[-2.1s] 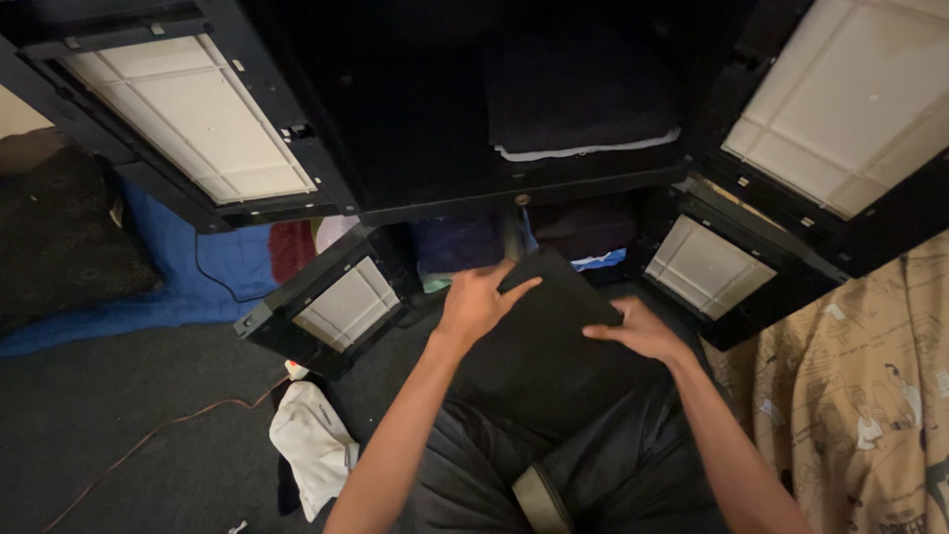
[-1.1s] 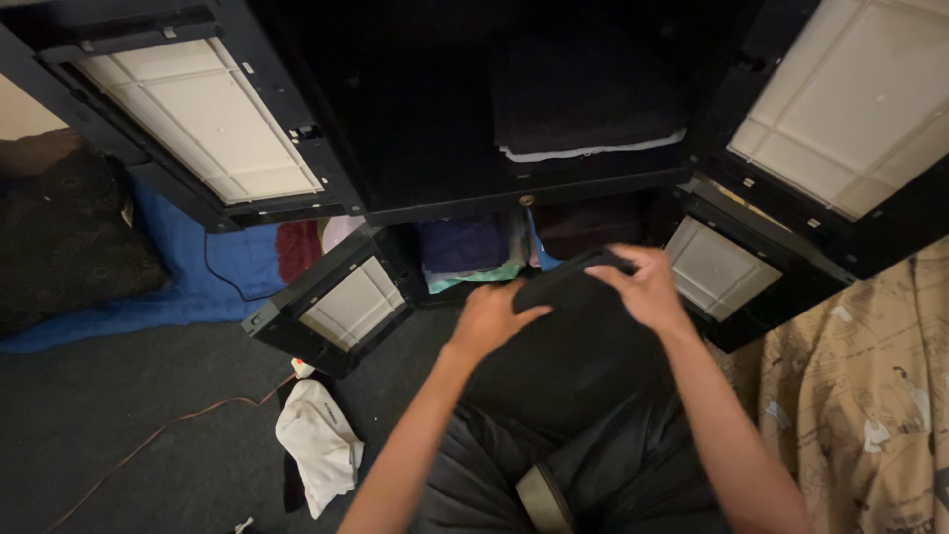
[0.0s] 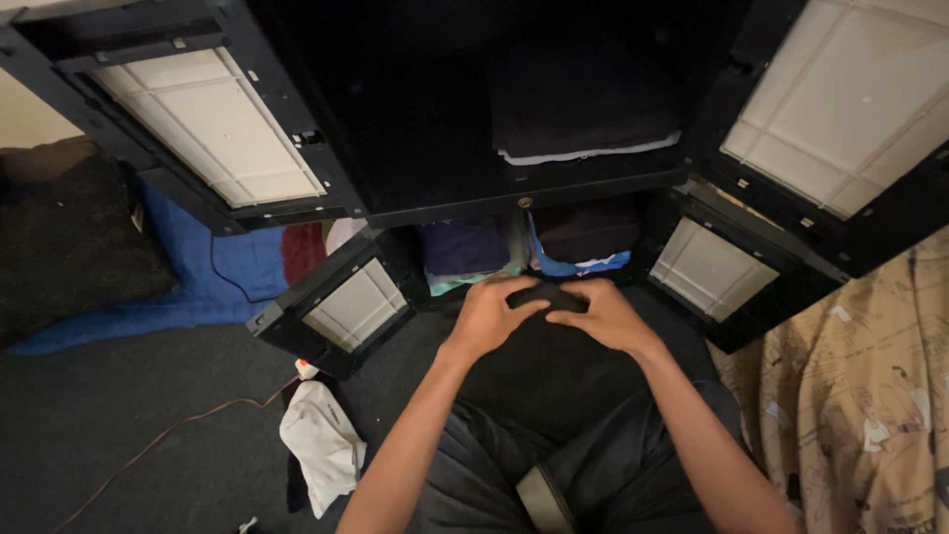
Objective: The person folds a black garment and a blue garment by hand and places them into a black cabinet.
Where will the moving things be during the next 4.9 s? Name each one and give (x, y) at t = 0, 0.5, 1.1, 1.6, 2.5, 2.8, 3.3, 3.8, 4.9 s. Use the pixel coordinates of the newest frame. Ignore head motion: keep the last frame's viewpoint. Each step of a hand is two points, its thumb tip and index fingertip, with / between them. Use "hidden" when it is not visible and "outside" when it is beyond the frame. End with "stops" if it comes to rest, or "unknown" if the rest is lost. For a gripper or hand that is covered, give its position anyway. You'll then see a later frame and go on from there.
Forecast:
black folded garment: (546, 353) (546, 353) (556, 345) (553, 349) (542, 357) (544, 356) (542, 358) (544, 329) (550, 336)
left hand: (544, 305)/(534, 283) (534, 304)/(521, 280) (524, 333)/(509, 305) (512, 332)/(504, 306) (504, 346)/(491, 339) (506, 345)/(483, 338) (502, 347)/(487, 339) (499, 284)/(485, 277) (504, 327)/(489, 299)
right hand: (551, 321)/(552, 302) (598, 337)/(605, 317) (571, 302)/(569, 288) (574, 314)/(576, 305) (566, 330)/(569, 323) (565, 329)/(571, 321) (567, 323)/(570, 323) (587, 272)/(585, 288) (570, 297)/(562, 278)

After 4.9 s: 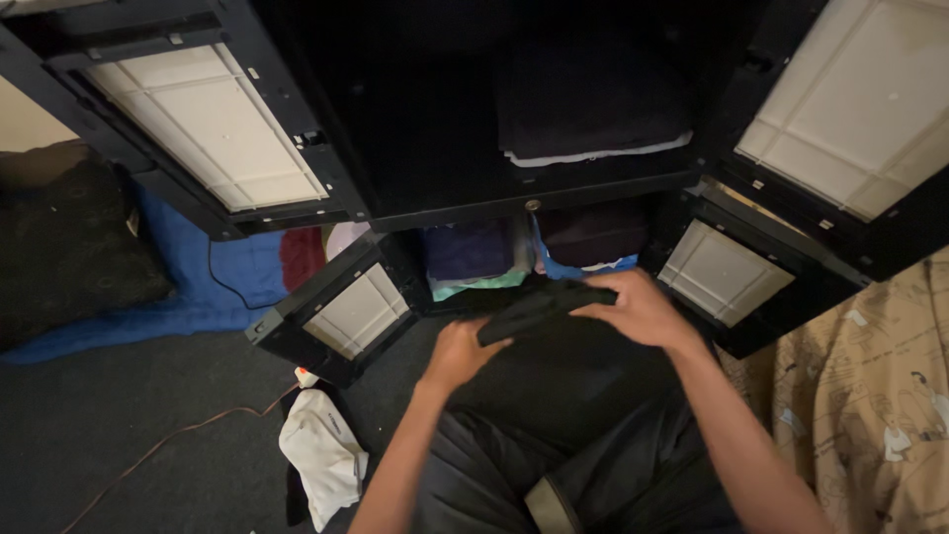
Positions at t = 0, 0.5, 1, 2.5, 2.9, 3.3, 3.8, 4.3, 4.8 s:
black folded garment: (558, 353) (560, 360) (567, 334) (515, 304) (496, 294) (529, 301) (537, 307) (544, 313) (555, 341)
left hand: (510, 342)/(494, 313) (540, 339)/(523, 307) (486, 341)/(465, 298) (521, 313)/(521, 301) (482, 286)/(483, 282) (523, 296)/(525, 294) (538, 310)/(543, 305) (539, 309)/(540, 313) (502, 309)/(513, 307)
right hand: (578, 313)/(570, 293) (570, 321)/(562, 299) (633, 285)/(630, 276) (526, 297)/(516, 260) (509, 408)/(516, 340) (559, 318)/(564, 270) (562, 298)/(560, 261) (589, 304)/(557, 303) (630, 269)/(613, 265)

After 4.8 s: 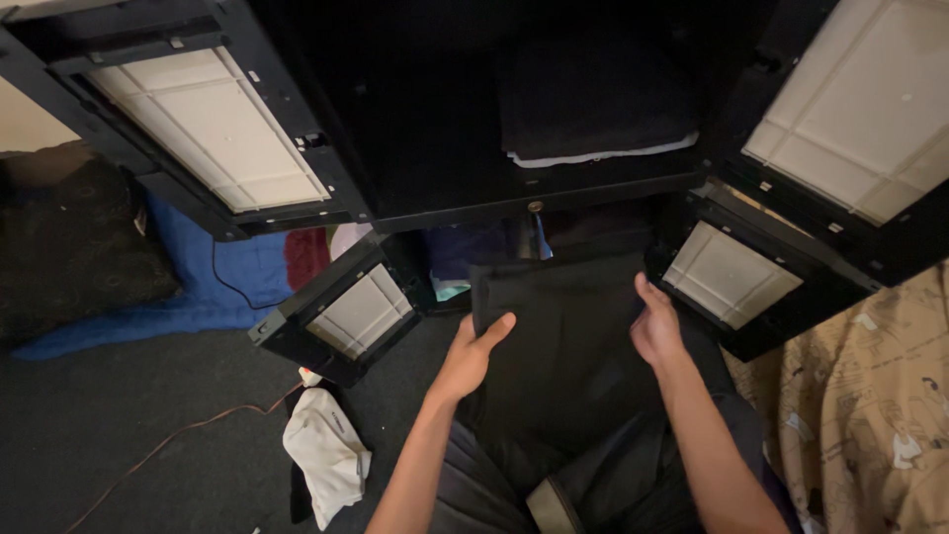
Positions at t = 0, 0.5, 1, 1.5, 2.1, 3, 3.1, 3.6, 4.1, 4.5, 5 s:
black folded garment: (564, 349) (573, 358) (565, 371) (551, 381) (570, 372) (606, 279) (603, 264) (581, 147) (587, 99) (589, 82) (585, 87)
left hand: (511, 316)/(521, 314) (514, 326)/(518, 321) (520, 352)/(523, 341) (533, 368)/(529, 357) (532, 363)/(526, 338) (545, 251)/(541, 241) (543, 233)/(539, 221) (522, 129)/(517, 122) (531, 71)/(487, 64) (534, 62)/(490, 51) (535, 69)/(498, 56)
right hand: (641, 277)/(624, 272) (683, 296)/(660, 286) (654, 373)/(645, 321) (570, 366)/(561, 330) (587, 324)/(588, 311) (684, 205)/(672, 186) (680, 197)/(676, 166) (663, 124)/(683, 66) (650, 55)/(660, 18) (663, 34)/outside (645, 50)/(664, 26)

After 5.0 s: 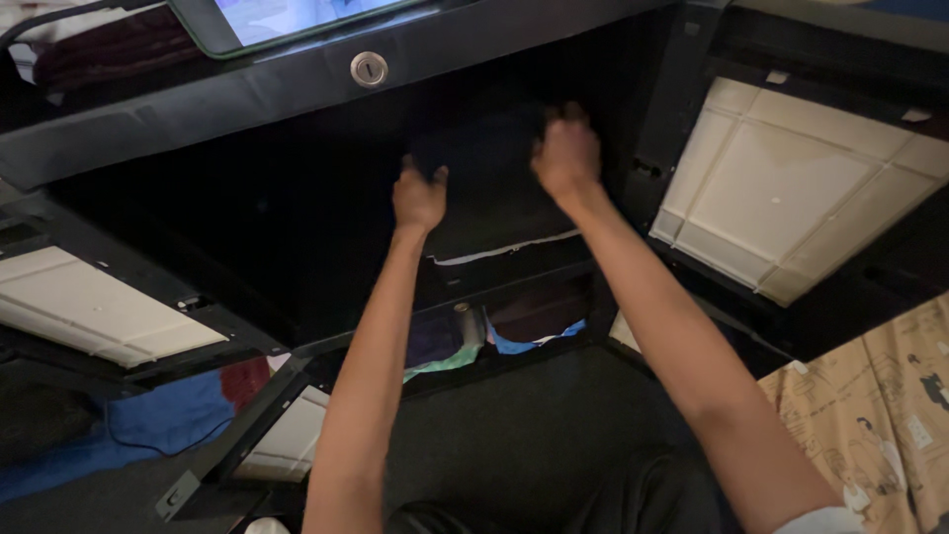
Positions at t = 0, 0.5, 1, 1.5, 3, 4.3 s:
left hand: (443, 170)/(407, 158) (471, 171)/(440, 133) (517, 193)/(478, 164) (478, 200)/(447, 176) (447, 236)/(432, 207) outside
right hand: (539, 147)/(552, 124) (493, 183)/(505, 149) (531, 181)/(544, 146) (541, 177)/(563, 151) (562, 187)/(557, 156) outside

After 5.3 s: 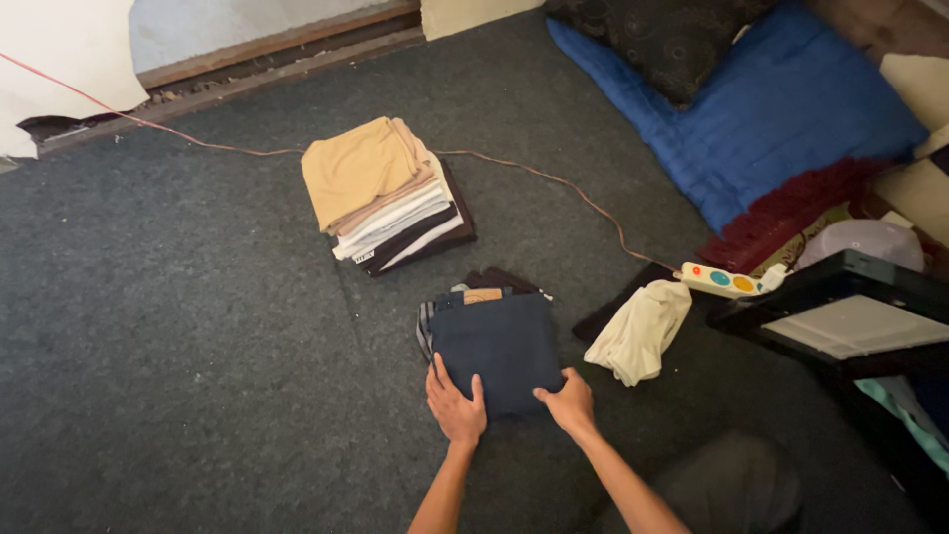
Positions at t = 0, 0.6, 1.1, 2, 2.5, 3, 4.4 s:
dark blue folded jeans: (497, 352) (495, 360) (626, 382) outside outside outside outside
left hand: (476, 375)/(434, 355) (469, 381)/(433, 364) (551, 349)/(551, 341) outside outside outside outside
right hand: (536, 392)/(561, 375) (530, 398)/(538, 365) (704, 470)/(702, 422) outside outside outside outside

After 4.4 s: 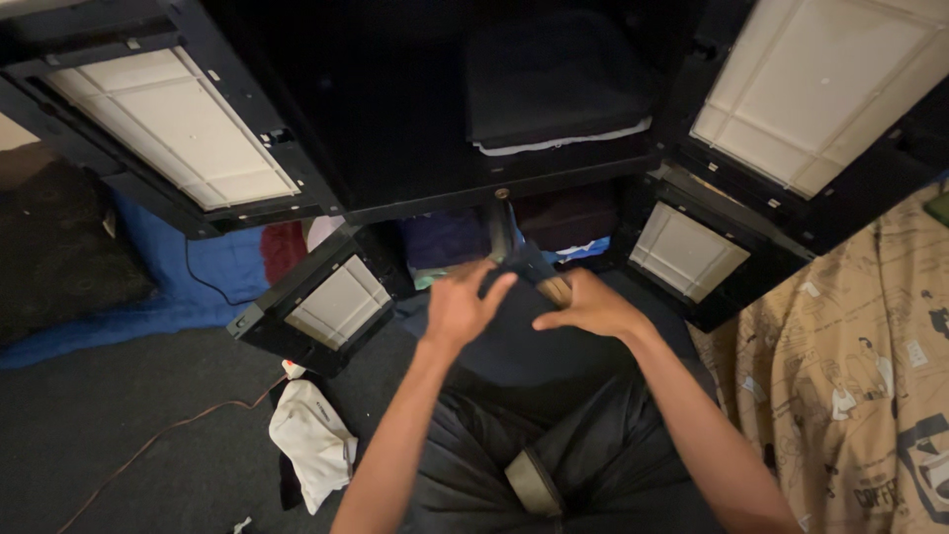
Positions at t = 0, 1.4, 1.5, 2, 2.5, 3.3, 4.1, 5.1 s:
dark blue folded jeans: (522, 323) (530, 318) (522, 314) (525, 299) (526, 302) (544, 291) (522, 302) (512, 302)
left hand: (515, 276)/(492, 262) (499, 325)/(475, 276) (527, 321)/(505, 269) (523, 311)/(501, 261) (494, 325)/(468, 281) (461, 308)/(442, 273) (481, 272)/(447, 256) (479, 302)/(462, 269)
right hand: (536, 329)/(543, 308) (565, 298)/(572, 279) (542, 304)/(546, 289) (539, 295)/(543, 279) (545, 294)/(551, 280) (591, 279)/(598, 267) (574, 278)/(579, 263) (575, 302)/(579, 269)

